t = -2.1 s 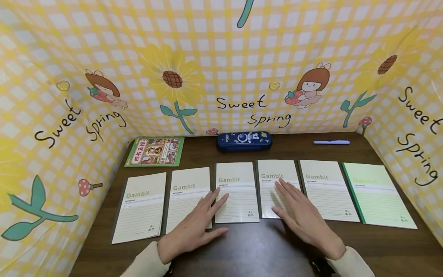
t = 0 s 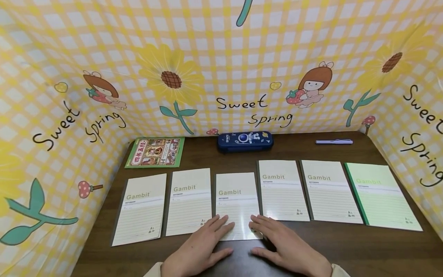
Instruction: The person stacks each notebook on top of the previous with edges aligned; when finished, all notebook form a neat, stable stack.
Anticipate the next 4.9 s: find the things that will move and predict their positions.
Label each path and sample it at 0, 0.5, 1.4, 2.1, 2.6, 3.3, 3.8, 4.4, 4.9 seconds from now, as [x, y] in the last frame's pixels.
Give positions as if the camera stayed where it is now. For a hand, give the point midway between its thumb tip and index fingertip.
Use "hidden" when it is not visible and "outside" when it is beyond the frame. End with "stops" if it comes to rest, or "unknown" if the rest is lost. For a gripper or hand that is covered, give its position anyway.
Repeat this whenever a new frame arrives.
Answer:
cream Gambit notebook: [237, 205] [237, 205] [236, 206] [237, 209] [237, 209] [250, 203] [268, 195] [283, 191] [283, 190]
left hand: [227, 234] [208, 226] [203, 226] [206, 227] [206, 229] [220, 224] [238, 216] [254, 211] [256, 211]
right hand: [242, 234] [255, 225] [262, 223] [257, 224] [253, 224] [265, 220] [282, 215] [297, 210] [298, 209]

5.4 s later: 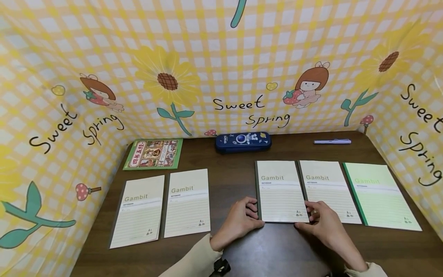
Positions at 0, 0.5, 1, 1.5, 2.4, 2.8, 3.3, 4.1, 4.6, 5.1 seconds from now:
cream Gambit notebook: [187, 202] [187, 202] [187, 202] [187, 202] [187, 202] [187, 202] [187, 201] [196, 199] [209, 195] [213, 194]
left hand: [253, 212] [253, 212] [253, 212] [252, 214] [213, 212] [193, 210] [179, 214] [190, 220] [201, 220] [204, 213]
right hand: [291, 213] [292, 213] [292, 212] [286, 206] [236, 209] [213, 218] [196, 232] [205, 230] [218, 223] [221, 219]

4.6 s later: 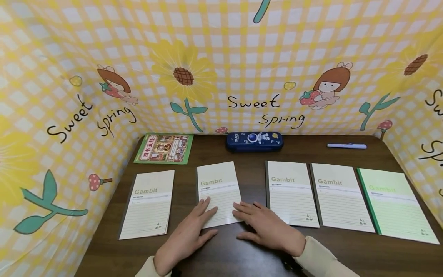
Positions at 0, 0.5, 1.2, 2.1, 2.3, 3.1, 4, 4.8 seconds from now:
cream Gambit notebook: [219, 193] [223, 193] [223, 193] [224, 196] [223, 196] [226, 197] [248, 195] [275, 194]
left hand: [210, 217] [214, 211] [197, 198] [193, 201] [193, 203] [197, 208] [218, 205] [245, 202]
right hand: [227, 222] [230, 217] [239, 201] [241, 200] [240, 200] [241, 202] [261, 201] [288, 200]

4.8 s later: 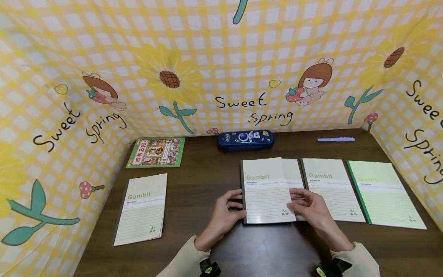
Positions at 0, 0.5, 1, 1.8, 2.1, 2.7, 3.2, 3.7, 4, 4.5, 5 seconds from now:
cream Gambit notebook: [267, 191] [279, 190] stops
left hand: [237, 201] [250, 199] [255, 198] [257, 204] [257, 204] [257, 203] [247, 202] [226, 207] [211, 207] [178, 206] [142, 215]
right hand: [279, 196] [291, 197] [295, 197] [291, 206] [292, 207] [290, 202] [275, 196] [240, 203] [223, 209] [196, 219] [170, 225]

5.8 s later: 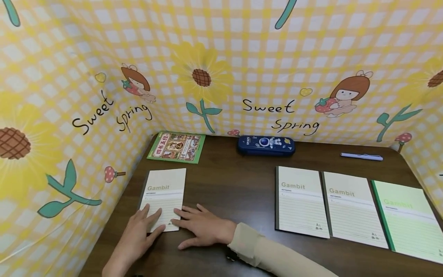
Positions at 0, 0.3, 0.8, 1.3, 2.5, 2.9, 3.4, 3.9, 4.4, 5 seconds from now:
cream Gambit notebook: [162, 200] [173, 200] [197, 198] [218, 195] [230, 193] [232, 198] [238, 199] [259, 198] [279, 198] [299, 200]
left hand: [158, 217] [166, 219] [189, 220] [208, 217] [204, 198] [202, 203] [209, 207] [230, 203] [248, 201] [268, 203]
right hand: [168, 232] [181, 232] [206, 226] [225, 220] [247, 201] [247, 204] [252, 207] [272, 208] [289, 208] [309, 211]

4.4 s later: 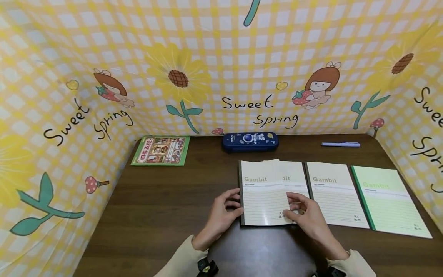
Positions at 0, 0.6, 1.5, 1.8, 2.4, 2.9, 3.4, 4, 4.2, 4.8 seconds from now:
cream Gambit notebook: [264, 192] [284, 193] [287, 191] stops
left hand: [235, 198] [254, 198] [260, 202] [261, 204] [261, 204] [264, 199] [276, 206] [304, 225] [311, 223] [314, 230]
right hand: [275, 201] [294, 202] [295, 202] [294, 208] [294, 209] [297, 204] [310, 201] [326, 209] [328, 212] unknown

